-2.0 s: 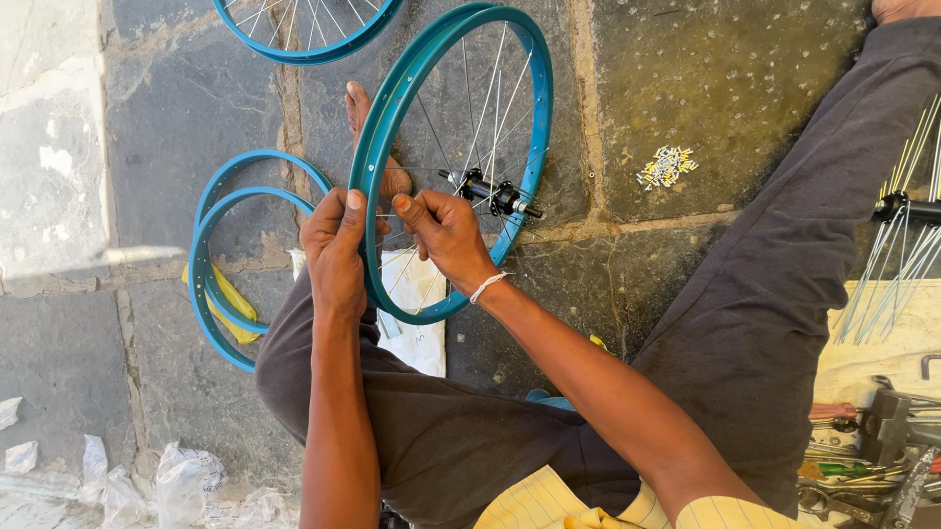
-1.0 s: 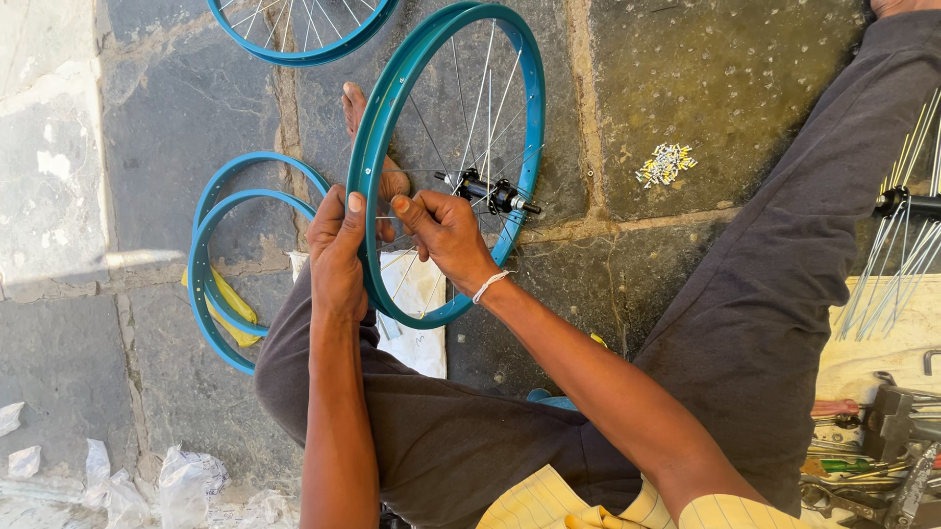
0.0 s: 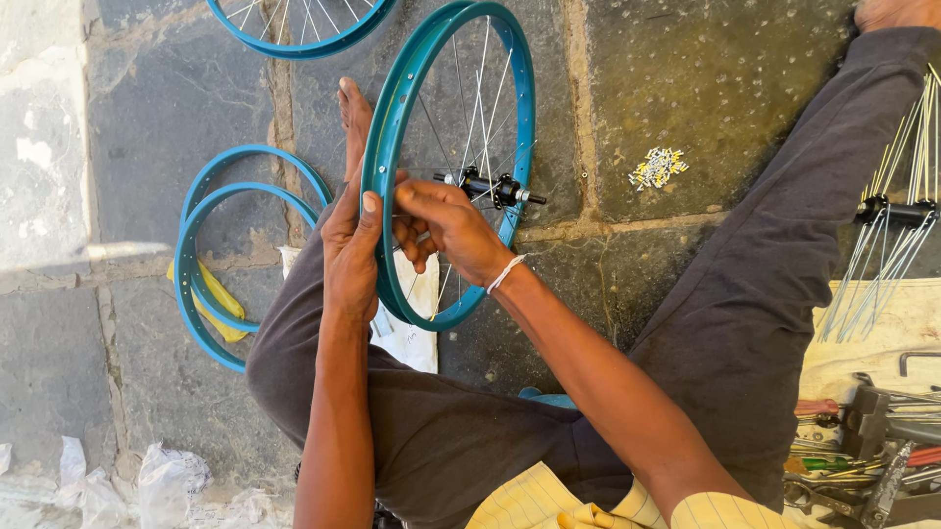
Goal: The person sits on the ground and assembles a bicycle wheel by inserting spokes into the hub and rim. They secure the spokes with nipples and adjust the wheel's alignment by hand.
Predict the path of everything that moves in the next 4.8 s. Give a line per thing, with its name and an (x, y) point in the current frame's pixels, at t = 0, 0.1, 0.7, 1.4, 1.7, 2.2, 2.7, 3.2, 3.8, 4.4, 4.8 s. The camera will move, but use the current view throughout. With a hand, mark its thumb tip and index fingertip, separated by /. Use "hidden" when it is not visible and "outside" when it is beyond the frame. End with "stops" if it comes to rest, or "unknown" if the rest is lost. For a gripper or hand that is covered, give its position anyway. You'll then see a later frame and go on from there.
blue bicycle wheel with spokes and black hub: (448, 166) (446, 169) (449, 169) (413, 176) (408, 176) (467, 154) (426, 175) (457, 194) (459, 186) (426, 178) (407, 178)
left hand: (369, 197)/(376, 158) (366, 196)/(375, 157) (377, 190)/(374, 147) (350, 212)/(357, 178) (339, 211)/(348, 179) (379, 116)/(399, 99) (359, 217)/(368, 185) (354, 247)/(365, 211) (358, 239)/(371, 204) (357, 233)/(368, 199) (344, 222)/(353, 187)
right hand: (395, 198)/(400, 225) (394, 215)/(391, 223) (417, 219)/(408, 199) (538, 259)/(533, 261) (555, 240)/(542, 246) (502, 261)/(505, 261) (567, 200)/(569, 197) (529, 161)/(533, 152) (541, 116)/(539, 100) (481, 45)/(474, 23) (520, 63)/(526, 37)

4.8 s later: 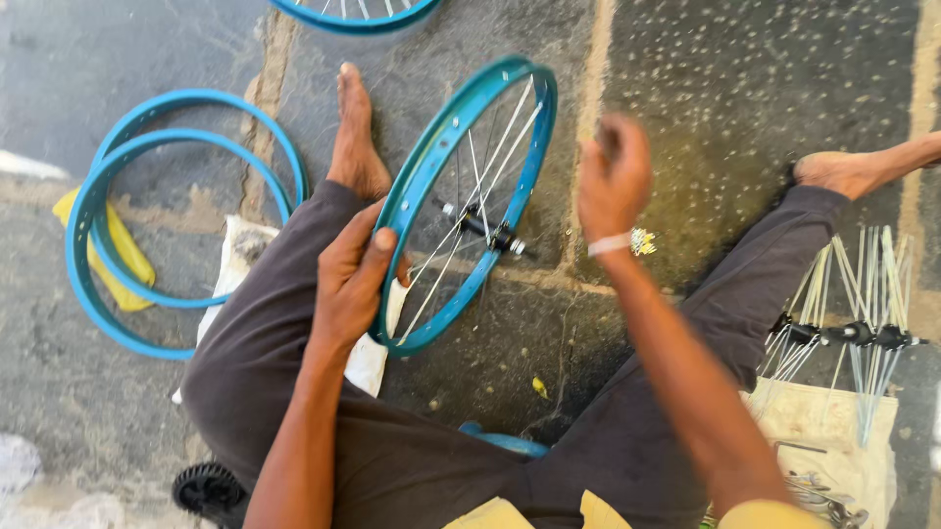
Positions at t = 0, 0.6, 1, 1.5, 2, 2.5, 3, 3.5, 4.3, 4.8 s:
blue bicycle wheel with spokes and black hub: (465, 206) (493, 182) (491, 188) (494, 188) (506, 202) (509, 189) (509, 196) (548, 168) (512, 180) (534, 212)
left hand: (391, 232)/(400, 195) (469, 168)/(466, 126) (464, 185)/(464, 138) (435, 189)/(444, 150) (451, 202)/(452, 161) (446, 207)/(452, 170) (441, 206)/(450, 178) (525, 276)/(496, 204) (526, 267)/(511, 210) (569, 263)/(550, 238)
right hand: (587, 131)/(601, 111) (491, 277)/(488, 278) (496, 283)/(487, 281) (501, 208)/(502, 204) (499, 263)/(504, 238) (460, 211)/(438, 226) (465, 211)/(450, 226) (573, 202)/(580, 189) (621, 238)/(629, 246) (591, 247)/(585, 227)

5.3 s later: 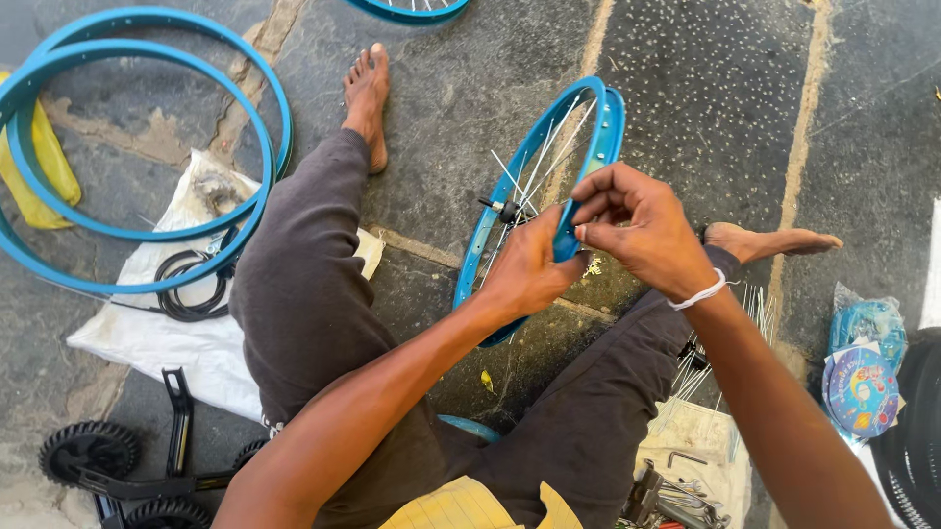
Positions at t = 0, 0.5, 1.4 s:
right hand: (581, 231)/(577, 199) (581, 236)/(581, 208) (567, 237)/(578, 231)

